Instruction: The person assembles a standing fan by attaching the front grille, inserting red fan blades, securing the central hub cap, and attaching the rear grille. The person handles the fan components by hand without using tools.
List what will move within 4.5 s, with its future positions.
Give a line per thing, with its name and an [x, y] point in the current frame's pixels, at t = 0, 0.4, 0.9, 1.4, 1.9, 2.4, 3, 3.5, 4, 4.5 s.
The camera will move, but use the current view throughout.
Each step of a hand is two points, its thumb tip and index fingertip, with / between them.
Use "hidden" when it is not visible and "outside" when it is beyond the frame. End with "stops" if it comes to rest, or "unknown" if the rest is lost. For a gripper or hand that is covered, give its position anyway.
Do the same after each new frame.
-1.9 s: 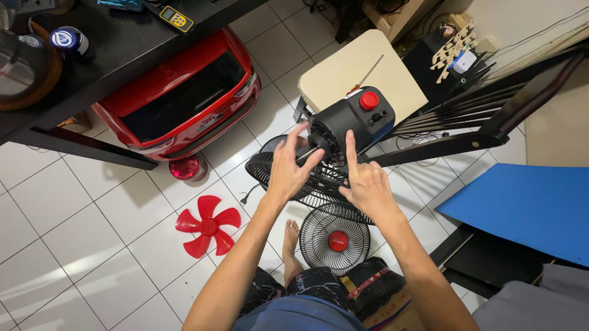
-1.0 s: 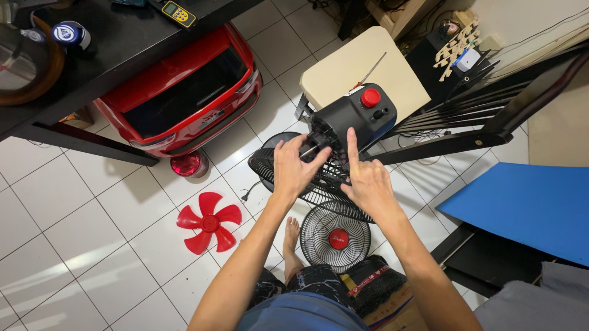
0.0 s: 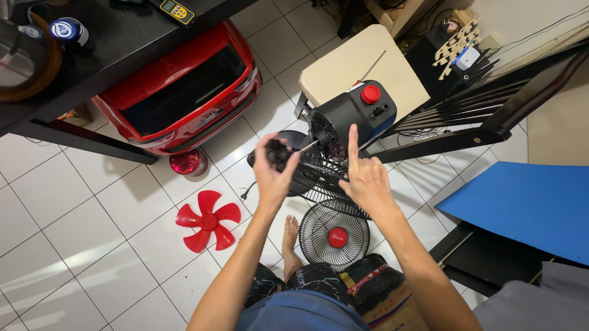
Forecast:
black rear fan grille: [315, 182] [309, 189] [296, 208] [287, 182] [286, 184] [306, 162] [320, 140] [329, 122] stops
black plastic lock nut: [277, 153] [254, 189] [279, 209] [273, 191] [280, 183] [294, 167] [314, 149] [320, 138] stops
black standing fan body with red knob: [355, 117] [355, 117] [355, 117] [355, 117] [355, 117] [355, 117] [365, 108] [363, 100] stops
small white hub cap: hidden hidden [372, 198] [381, 188] [368, 227] [405, 143] [389, 127] hidden hidden hidden
left hand: [298, 155]/[277, 136] [262, 183]/[257, 178] [286, 199]/[282, 200] [288, 192]/[280, 182] [299, 188]/[289, 178] [316, 177]/[305, 170] [331, 151]/[322, 138] [333, 144]/[323, 130] [336, 145]/[312, 101] [341, 143]/[313, 99]
right hand: [342, 185]/[357, 129] [342, 191]/[347, 171] [352, 190]/[359, 179] [359, 177]/[368, 166] [336, 220]/[352, 197] [405, 112]/[435, 93] [380, 105]/[397, 83] [375, 98]/[391, 74] [372, 105]/[380, 92] [380, 104]/[382, 90]

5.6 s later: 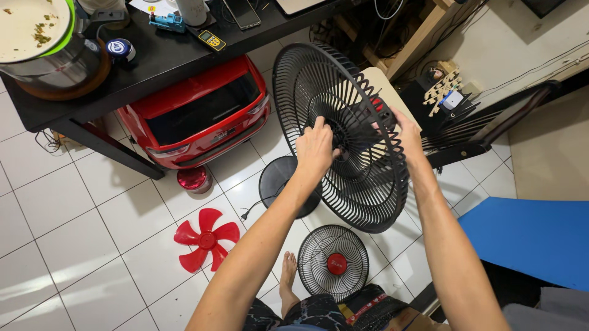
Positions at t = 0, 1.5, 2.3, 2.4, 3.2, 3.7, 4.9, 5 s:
black plastic lock nut: [331, 145] [332, 139] [323, 136] [305, 134] [310, 148] [324, 145] stops
small white hub cap: hidden [427, 159] hidden hidden hidden hidden hidden [386, 137]
left hand: [337, 154]/[325, 138] [341, 152]/[327, 133] [340, 148]/[323, 125] [315, 131]/[310, 124] [321, 150]/[312, 132] [340, 147]/[326, 124] [335, 147]/[324, 120] [334, 149]/[325, 123]
right hand: [375, 128]/[386, 108] [417, 136]/[412, 119] [322, 185]/[341, 149] [323, 185]/[340, 147] [324, 185]/[339, 146] [320, 184]/[340, 149] [367, 119]/[379, 102] [366, 119]/[380, 101]

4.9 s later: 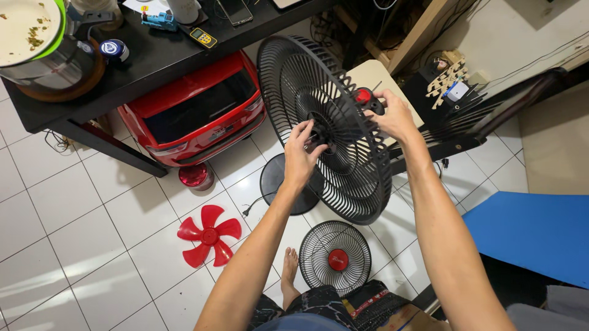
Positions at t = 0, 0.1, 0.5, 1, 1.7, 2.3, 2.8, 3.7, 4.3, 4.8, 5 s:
left hand: [327, 144]/[314, 116] [326, 146]/[315, 119] [323, 139]/[306, 126] [322, 139]/[312, 127] [325, 140]/[312, 128] [324, 135]/[313, 124] [324, 148]/[311, 124] [326, 139]/[315, 124] [324, 140]/[314, 126] [331, 148]/[315, 128] [321, 136]/[306, 130]

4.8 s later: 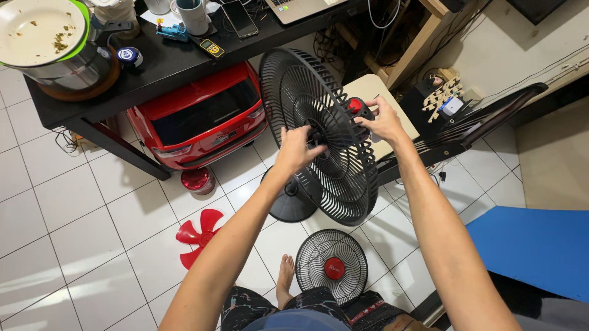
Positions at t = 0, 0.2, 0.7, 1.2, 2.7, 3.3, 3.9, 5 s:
left hand: [324, 148]/[309, 129] [315, 137]/[301, 132] [320, 135]/[308, 128] [313, 127]/[306, 129] [319, 147]/[304, 144] [318, 151]/[304, 130] [320, 134]/[304, 141] [320, 146]/[303, 143]

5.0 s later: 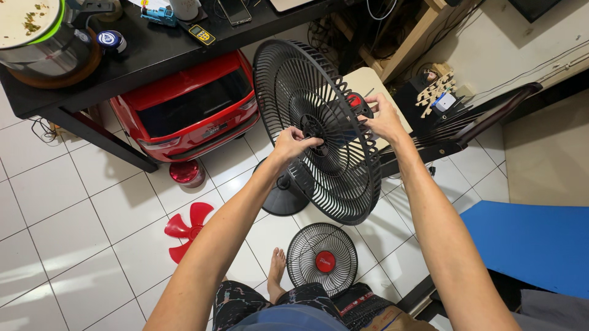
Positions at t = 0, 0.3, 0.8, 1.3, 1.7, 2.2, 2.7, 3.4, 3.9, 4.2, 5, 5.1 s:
red five-blade fan propeller: [193, 232] [193, 232] [193, 232] [193, 232] [193, 232] [193, 232] [189, 245] [158, 216] [147, 199] [155, 193] [233, 171] [242, 169]
black standing fan body with red knob: [347, 116] [348, 117] [334, 124] stops
small white hub cap: hidden hidden [399, 111] [213, 187] [207, 224] [204, 245] [200, 258] [180, 218] [152, 208] [161, 214] [248, 179] [259, 177]
left hand: [319, 144]/[301, 140] [319, 145]/[300, 143] [297, 147]/[291, 141] [202, 173]/[214, 173] [171, 210]/[177, 212] [171, 238]/[173, 241] [182, 255]/[179, 233] [160, 225]/[141, 205] [115, 217]/[131, 199] [126, 209]/[152, 199] [215, 166]/[229, 161] [226, 167]/[238, 163]
right hand: [355, 119]/[367, 100] [356, 120]/[369, 102] [392, 74]/[400, 64] [211, 166]/[206, 166] [191, 211]/[193, 211] [201, 237]/[202, 239] [193, 251]/[199, 248] [176, 206]/[177, 205] [138, 206]/[139, 196] [143, 209]/[147, 196] [234, 173]/[236, 161] [244, 170]/[247, 157]

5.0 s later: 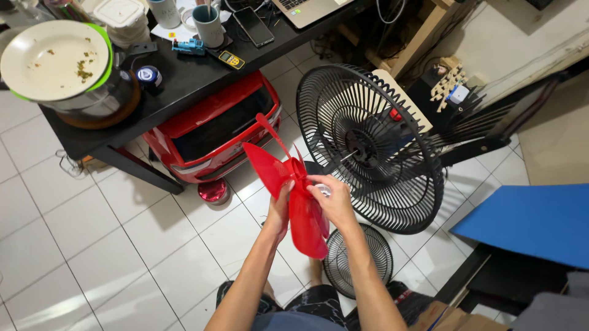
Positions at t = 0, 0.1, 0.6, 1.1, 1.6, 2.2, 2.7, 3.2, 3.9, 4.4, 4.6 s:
red five-blade fan propeller: [296, 184] [304, 181] [326, 169] [333, 162] [335, 161] [332, 162] [342, 154] [343, 150] [343, 144] [326, 153] [329, 154]
small white hub cap: [322, 190] [337, 188] [458, 106] [414, 123] [411, 124] [411, 124] [413, 124] [410, 126] [413, 124] stops
left hand: [289, 182]/[295, 176] [298, 182]/[302, 177] [324, 175]/[315, 162] [335, 173]/[319, 157] [343, 177]/[319, 158] [337, 174]/[320, 157] [346, 175]/[327, 156] [341, 165]/[324, 154] [331, 155]/[321, 157] [318, 157]/[307, 150] [320, 159]/[312, 154]
right hand: [309, 186]/[309, 176] [324, 183]/[324, 172] [435, 98]/[436, 92] [396, 122]/[414, 102] [391, 123]/[402, 110] [393, 124]/[403, 109] [393, 125]/[404, 111] [392, 124]/[404, 113] [394, 120]/[409, 108] stops

